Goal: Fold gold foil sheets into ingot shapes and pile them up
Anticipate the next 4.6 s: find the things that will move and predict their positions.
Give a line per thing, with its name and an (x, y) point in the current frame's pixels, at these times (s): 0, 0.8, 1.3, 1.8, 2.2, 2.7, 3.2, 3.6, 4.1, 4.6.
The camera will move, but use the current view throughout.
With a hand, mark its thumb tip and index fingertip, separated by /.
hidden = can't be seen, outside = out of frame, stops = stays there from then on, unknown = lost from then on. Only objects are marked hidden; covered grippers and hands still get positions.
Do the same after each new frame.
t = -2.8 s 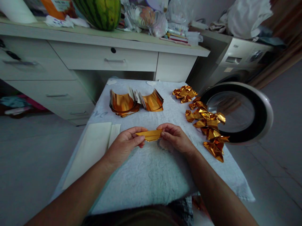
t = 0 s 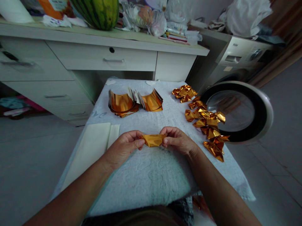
left hand: (146, 141)/(145, 141) (147, 142)/(146, 141) (147, 142)/(144, 140) (148, 143)/(144, 142) (149, 144)/(144, 142) (144, 144)/(147, 146) (146, 139)/(146, 131) (146, 136)/(150, 135) (146, 138)/(150, 134) (147, 135)/(151, 132)
right hand: (163, 141)/(161, 139) (162, 141)/(162, 140) (162, 141)/(162, 136) (162, 142)/(163, 139) (161, 142)/(164, 139) (162, 133)/(160, 130) (157, 134)/(159, 136) stops

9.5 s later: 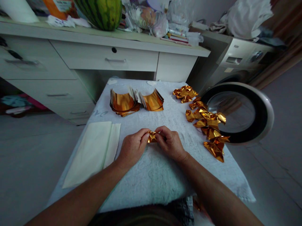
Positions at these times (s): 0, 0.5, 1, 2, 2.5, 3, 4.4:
folded gold foil ingot: (152, 137) (152, 137) (153, 137) (151, 136) (151, 136) (151, 135) (159, 122)
left hand: (148, 134)/(151, 133) (149, 133)/(152, 135) (149, 135)/(153, 134) (147, 132)/(152, 133) (148, 133)/(152, 133) (146, 133)/(150, 132) (143, 128)/(146, 126)
right hand: (157, 135)/(155, 135) (157, 138)/(155, 136) (157, 135)/(155, 136) (156, 134)/(155, 134) (156, 133)/(154, 134) (157, 134)/(155, 134) (165, 128)/(164, 128)

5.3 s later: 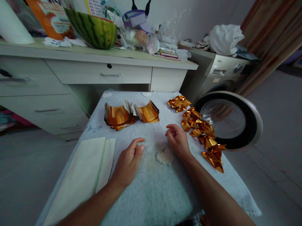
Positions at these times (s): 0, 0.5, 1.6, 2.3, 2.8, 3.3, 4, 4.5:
left hand: (143, 146)/(144, 141) (144, 146)/(146, 143) (145, 147)/(147, 143) (146, 147)/(147, 144) (146, 147)/(148, 144) (146, 147)/(148, 144) (146, 148)/(147, 145) (145, 147)/(147, 149)
right hand: (169, 132)/(167, 128) (168, 135)/(164, 133) (170, 134)/(166, 132) (170, 134)/(166, 132) (171, 134)/(167, 132) (170, 134)/(167, 132) (169, 134)/(165, 133) (152, 132)/(151, 130)

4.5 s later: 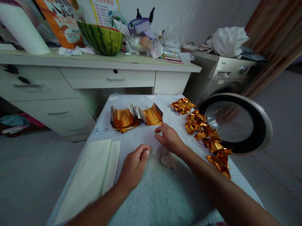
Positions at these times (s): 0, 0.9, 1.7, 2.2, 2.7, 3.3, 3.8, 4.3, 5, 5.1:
gold foil sheet with white back: (151, 115) (151, 114) (157, 141) (152, 151) (150, 148) (153, 148) (154, 152) stops
left hand: (149, 150)/(152, 152) (149, 152)/(151, 155) (147, 150)/(143, 140) (144, 148)/(138, 135) (143, 146)/(134, 134) (146, 153)/(146, 141) (146, 153)/(148, 149) (144, 153)/(146, 143) (147, 149)/(147, 150) (148, 149)/(147, 150)
right hand: (156, 135)/(155, 133) (147, 123)/(148, 125) (166, 133)/(167, 136) (164, 140)/(163, 129) (165, 151)/(156, 146) (165, 152)/(159, 155) (163, 148)/(161, 141) (161, 148)/(159, 141) (162, 144)/(162, 144) (162, 144)/(163, 145)

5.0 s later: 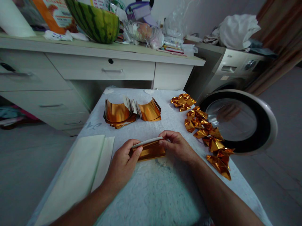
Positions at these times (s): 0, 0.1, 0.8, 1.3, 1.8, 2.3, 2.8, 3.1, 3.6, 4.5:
gold foil sheet with white back: (149, 149) (149, 150) (150, 152) (150, 153) (151, 153) (150, 153) (150, 155) (150, 155) (150, 155) (154, 153)
left hand: (142, 147)/(142, 148) (142, 146)/(142, 147) (141, 146)/(142, 148) (141, 146)/(141, 150) (142, 146)/(141, 149) (139, 146)/(141, 147) (139, 150)/(141, 151) (139, 151)/(141, 151) (139, 151)/(142, 151) (146, 159)/(152, 155)

